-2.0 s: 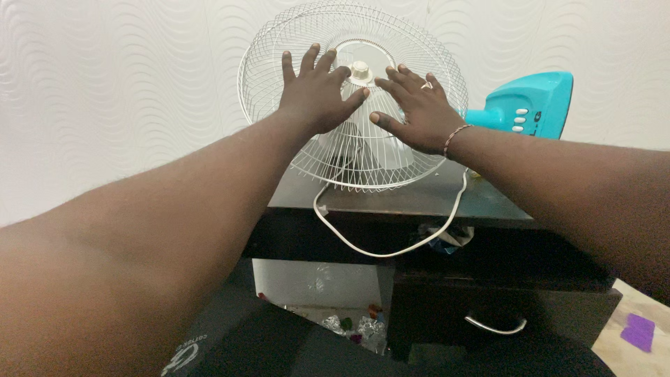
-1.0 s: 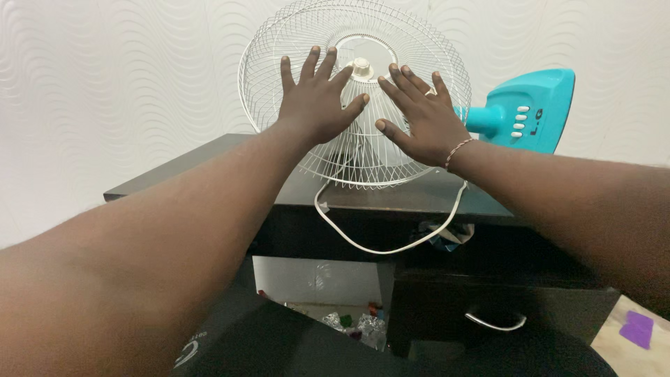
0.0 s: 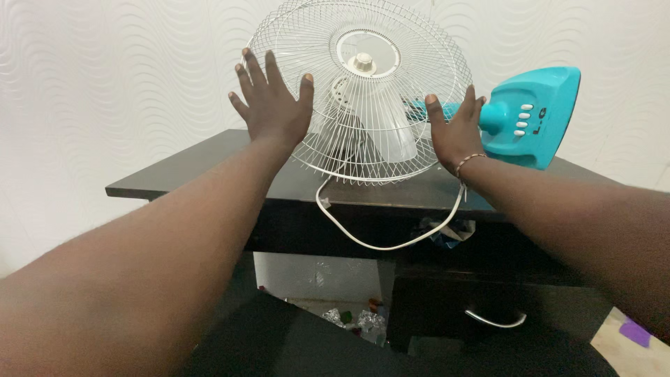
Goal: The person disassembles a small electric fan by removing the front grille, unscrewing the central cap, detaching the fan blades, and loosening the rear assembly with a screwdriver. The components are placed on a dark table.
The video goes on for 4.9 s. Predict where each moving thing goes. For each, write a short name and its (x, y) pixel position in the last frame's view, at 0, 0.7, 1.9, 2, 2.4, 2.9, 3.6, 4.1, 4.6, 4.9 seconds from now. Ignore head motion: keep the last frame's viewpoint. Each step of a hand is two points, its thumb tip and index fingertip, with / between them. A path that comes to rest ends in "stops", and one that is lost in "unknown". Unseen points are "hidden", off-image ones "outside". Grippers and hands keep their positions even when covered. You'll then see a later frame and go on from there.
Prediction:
white wire front grille: (360, 84) (357, 82) (361, 77) (360, 75) (360, 75) (357, 64) (196, 41) (112, 103) (166, 154) (184, 151)
left hand: (308, 80)/(265, 51) (294, 80)/(250, 63) (273, 36)/(229, 50) (262, 23)/(226, 45) (243, 45)/(267, 60) (226, 61)/(249, 61) (105, 114)/(121, 87) (14, 193)/(44, 157) (59, 195)/(98, 164) (89, 186)/(130, 164)
right hand: (430, 100)/(475, 92) (427, 103)/(476, 89) (434, 93)/(493, 78) (436, 94)/(493, 82) (449, 89)/(498, 86) (455, 78)/(495, 79) (409, 112)/(438, 88) (393, 142)/(414, 113) (388, 145)/(409, 113) (387, 146)/(408, 113)

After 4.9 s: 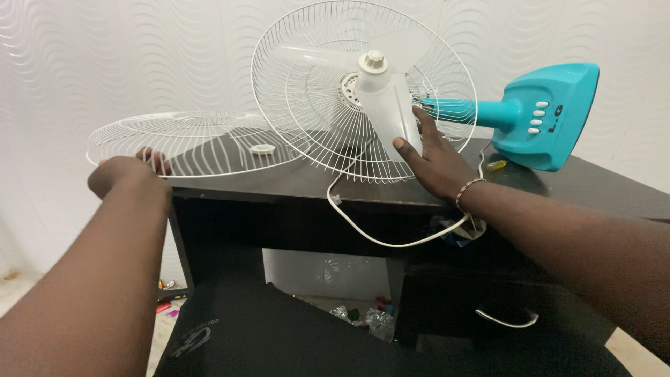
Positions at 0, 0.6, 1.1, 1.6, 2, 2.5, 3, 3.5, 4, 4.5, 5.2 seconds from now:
white wire front grille: (197, 143) (228, 144) (231, 148) (316, 141) stops
left hand: (103, 178)/(142, 157) (190, 165)/(195, 175) (202, 162)/(215, 178) (273, 105)/(270, 125) (362, 147)/(352, 144) (358, 112)/(348, 108) (366, 66)/(358, 20) (372, 80)/(369, 47) (373, 80)/(374, 48) (373, 83)/(373, 52) (375, 88)/(374, 50)
right hand: (396, 141)/(418, 108) (391, 144)/(414, 109) (389, 150)/(415, 111) (388, 153)/(414, 106) (391, 152)/(415, 111) (400, 151)/(417, 110) (400, 151)/(418, 108) (403, 152)/(418, 111) (385, 108)/(413, 75) (401, 112)/(404, 99) (375, 94)/(392, 49)

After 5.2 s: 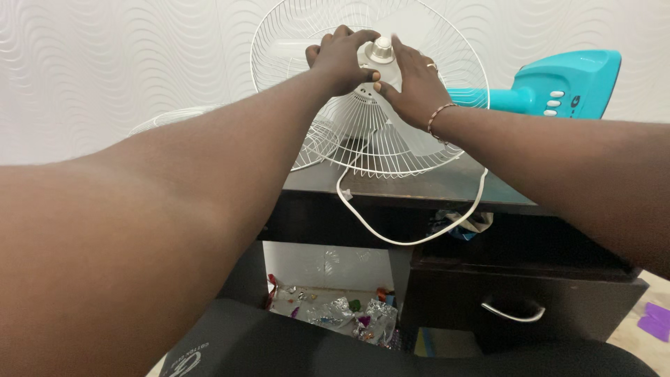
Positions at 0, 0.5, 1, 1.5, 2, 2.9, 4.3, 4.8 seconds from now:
white central blade cap: (382, 48) (382, 48) (382, 48) (381, 44) (380, 43) (383, 48) (394, 40) (395, 42)
left hand: (377, 81)/(376, 40) (376, 79)/(374, 39) (377, 79)/(374, 40) (377, 79)/(373, 36) (375, 81)/(374, 34) (375, 83)/(378, 38) (392, 73)/(383, 35) (384, 55)/(390, 30)
right hand: (378, 88)/(396, 38) (380, 89)/(394, 47) (380, 90)/(389, 46) (370, 62)/(387, 41) (372, 52)/(387, 39) (398, 65)/(406, 56) (382, 46)/(398, 42) (389, 50)/(404, 37)

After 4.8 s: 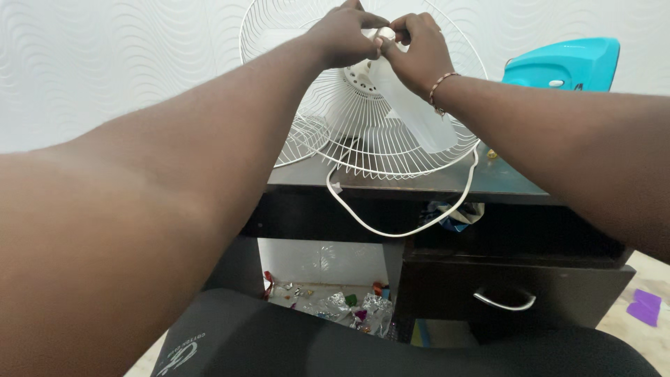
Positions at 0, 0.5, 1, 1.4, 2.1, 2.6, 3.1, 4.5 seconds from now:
left hand: (376, 50)/(382, 25) (383, 46)/(389, 33) (382, 47)/(384, 32) (385, 43)/(385, 33) (384, 51)/(378, 27) (382, 64)/(367, 11) (382, 66)/(364, 18) (373, 67)/(368, 18)
right hand: (380, 45)/(396, 31) (376, 54)/(407, 37) (379, 60)/(407, 55) (378, 60)/(408, 57) (378, 58)/(411, 42) (380, 41)/(372, 26) (377, 48)/(378, 31) (371, 42)/(400, 45)

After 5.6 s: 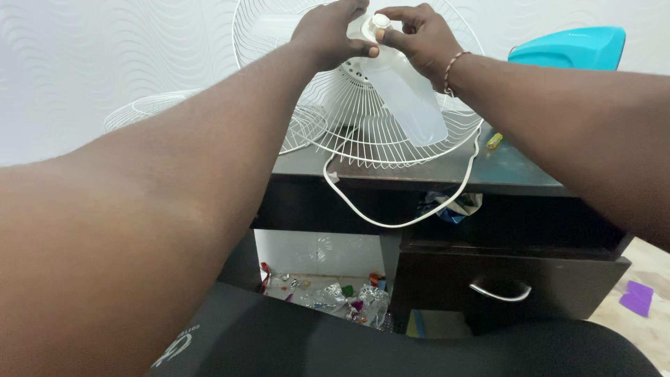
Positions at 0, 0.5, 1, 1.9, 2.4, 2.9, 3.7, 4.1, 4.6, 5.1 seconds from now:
left hand: (374, 56)/(360, 6) (372, 57)/(359, 14) (373, 59)/(358, 7) (373, 60)/(362, 21) (374, 62)/(355, 29) (372, 61)/(356, 31) (375, 60)/(363, 18) stops
right hand: (380, 37)/(381, 18) (373, 34)/(388, 27) (372, 40)/(394, 22) (370, 46)/(381, 15) (371, 50)/(387, 28) (369, 49)/(382, 25) (369, 49)/(390, 37) (371, 52)/(391, 29) (375, 56)/(396, 23) (371, 56)/(392, 33)

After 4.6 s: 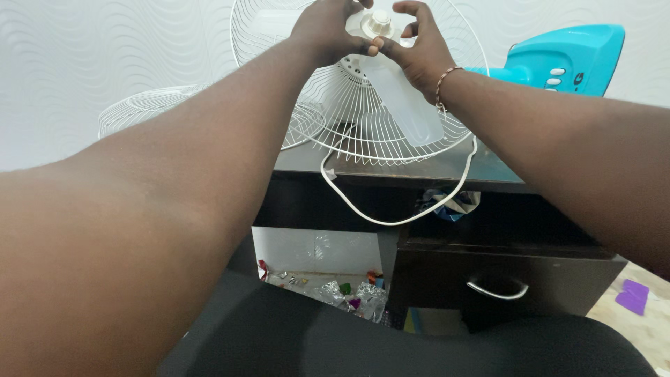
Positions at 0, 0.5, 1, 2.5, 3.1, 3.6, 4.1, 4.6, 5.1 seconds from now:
left hand: (377, 56)/(363, 4) (376, 59)/(366, 8) (376, 59)/(357, 15) (375, 57)/(357, 12) (372, 58)/(359, 13) (374, 58)/(355, 19) (372, 57)/(356, 24) (374, 55)/(356, 27) (372, 52)/(363, 10)

